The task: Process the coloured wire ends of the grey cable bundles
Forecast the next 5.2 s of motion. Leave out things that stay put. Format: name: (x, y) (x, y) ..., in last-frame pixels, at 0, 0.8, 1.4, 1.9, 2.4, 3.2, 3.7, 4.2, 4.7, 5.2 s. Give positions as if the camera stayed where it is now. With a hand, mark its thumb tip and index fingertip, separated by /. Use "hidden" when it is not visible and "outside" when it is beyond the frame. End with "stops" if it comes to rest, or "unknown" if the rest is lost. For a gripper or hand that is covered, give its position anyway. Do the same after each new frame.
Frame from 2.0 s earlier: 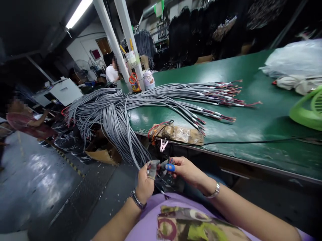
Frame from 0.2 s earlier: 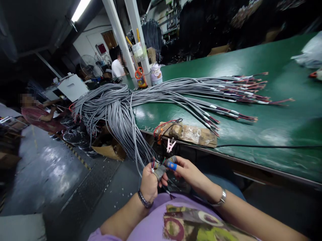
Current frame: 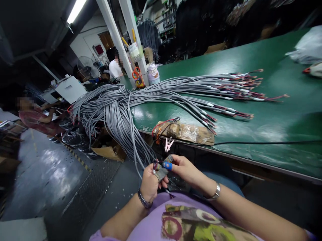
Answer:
grey cable bunch with coloured wire ends: (156, 165) (158, 165) (160, 165) (153, 162) (157, 164) (161, 165) (159, 164) (158, 161) (154, 157) (156, 155)
left hand: (167, 167)/(164, 171) (168, 168)/(164, 173) (170, 170)/(166, 173) (161, 163)/(159, 167) (165, 166)/(163, 170) (172, 171)/(168, 176) (171, 170)/(167, 177) (171, 166)/(168, 172) (163, 157)/(161, 161) (165, 156)/(164, 161)
right hand: (163, 164)/(167, 167) (165, 166)/(169, 169) (165, 165)/(167, 168) (173, 154)/(177, 160) (166, 165)/(169, 168) (167, 166)/(167, 166) (169, 165)/(172, 168) (172, 154)/(176, 160) (172, 140)/(166, 149) (171, 138)/(164, 144)

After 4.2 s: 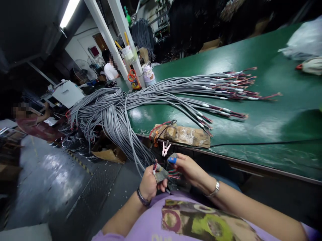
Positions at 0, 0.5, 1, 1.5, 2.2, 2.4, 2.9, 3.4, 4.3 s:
grey cable bunch with coloured wire ends: (156, 166) (152, 162) (153, 160) (152, 165) (154, 161) (152, 162) (150, 164) (151, 161) (152, 164)
left hand: (168, 171)/(165, 177) (160, 162)/(159, 166) (162, 161)/(161, 165) (164, 170)/(161, 174) (163, 162)/(162, 166) (163, 164)/(161, 168) (160, 164)/(159, 169) (158, 160)/(158, 163) (161, 164)/(160, 169)
right hand: (169, 158)/(174, 164) (168, 144)/(163, 153) (167, 142)/(161, 148) (169, 143)/(163, 151) (169, 144)/(163, 150) (170, 143)/(164, 150) (168, 144)/(163, 150) (168, 143)/(161, 148) (171, 143)/(164, 152)

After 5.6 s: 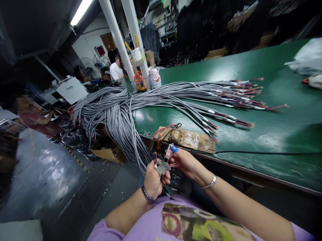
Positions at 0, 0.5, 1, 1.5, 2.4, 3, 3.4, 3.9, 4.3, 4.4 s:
grey cable bunch with coloured wire ends: (156, 161) (159, 161) (158, 167) (156, 167) (155, 161) (153, 164) (155, 162) (155, 166) (165, 173) (162, 169)
left hand: (165, 162)/(165, 167) (169, 163)/(168, 167) (167, 169)/(165, 173) (164, 168)/(164, 173) (162, 160)/(164, 167) (161, 164)/(161, 168) (163, 161)/(162, 165) (164, 167)/(163, 171) (175, 176)/(172, 182) (172, 172)/(170, 178)
right hand: (170, 146)/(169, 154) (172, 146)/(168, 152) (170, 164)/(172, 167) (168, 165)/(171, 168) (174, 145)/(168, 152) (174, 146)/(167, 151) (174, 146)/(169, 152) (171, 154)/(169, 163) (167, 171)/(171, 174) (170, 166)/(172, 171)

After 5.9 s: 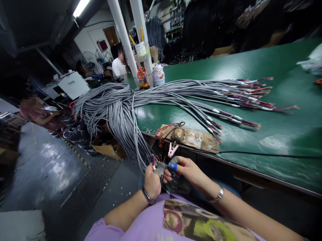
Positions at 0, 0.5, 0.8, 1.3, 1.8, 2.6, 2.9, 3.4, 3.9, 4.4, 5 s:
grey cable bunch with coloured wire ends: (155, 162) (155, 162) (160, 161) (161, 159) (159, 164) (159, 159) (157, 162) (158, 159) (160, 163) stops
left hand: (164, 163)/(164, 166) (166, 164)/(164, 170) (172, 165)/(170, 170) (174, 163)/(170, 169) (172, 166)/(170, 172) (170, 161)/(170, 166) (168, 164)/(167, 169) (169, 160)/(169, 164) (169, 165)/(170, 170) (172, 165)/(170, 170) (168, 165)/(168, 172)
right hand: (169, 164)/(173, 168) (180, 156)/(178, 160) (176, 146)/(171, 153) (175, 144)/(173, 150) (176, 145)/(172, 150) stops

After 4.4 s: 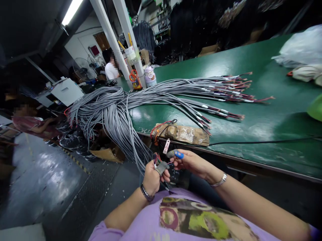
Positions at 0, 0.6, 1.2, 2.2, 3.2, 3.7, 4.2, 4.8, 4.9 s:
grey cable bunch with coloured wire ends: (156, 161) (155, 161) (150, 159) (155, 158) (154, 155) stops
left hand: (166, 161)/(166, 167) (163, 162)/(164, 168) (156, 158)/(160, 163) (162, 158)/(166, 165) (163, 156)/(164, 159) (159, 159)/(162, 162) (162, 156)/(164, 160) (158, 158)/(159, 161) (159, 157)/(160, 160)
right hand: (173, 156)/(171, 159) (163, 159)/(167, 162) (173, 146)/(172, 154) (170, 140)/(166, 147) unknown

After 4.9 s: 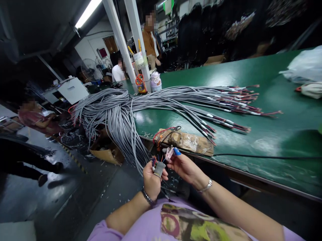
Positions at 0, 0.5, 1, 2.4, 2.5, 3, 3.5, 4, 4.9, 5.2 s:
grey cable bunch with coloured wire ends: (154, 162) (158, 163) (152, 164) (165, 178) (163, 176) (163, 173) (162, 170) (161, 170) (162, 174) (165, 169)
left hand: (161, 163)/(162, 167) (166, 164)/(164, 167) (159, 166)/(159, 170) (172, 177)/(170, 181) (168, 174)/(168, 180) (168, 172)/(167, 177) (167, 170)/(166, 175) (164, 168)/(164, 173) (167, 172)/(164, 178) (169, 167)/(165, 171)
right hand: (173, 149)/(169, 153) (172, 149)/(169, 152) (177, 152)/(173, 157) (169, 174)/(172, 176) (170, 174)/(173, 176) (167, 171)/(169, 171) (168, 166)/(170, 169) (166, 167)/(168, 169) (178, 150)/(175, 158) (172, 148)/(168, 155)

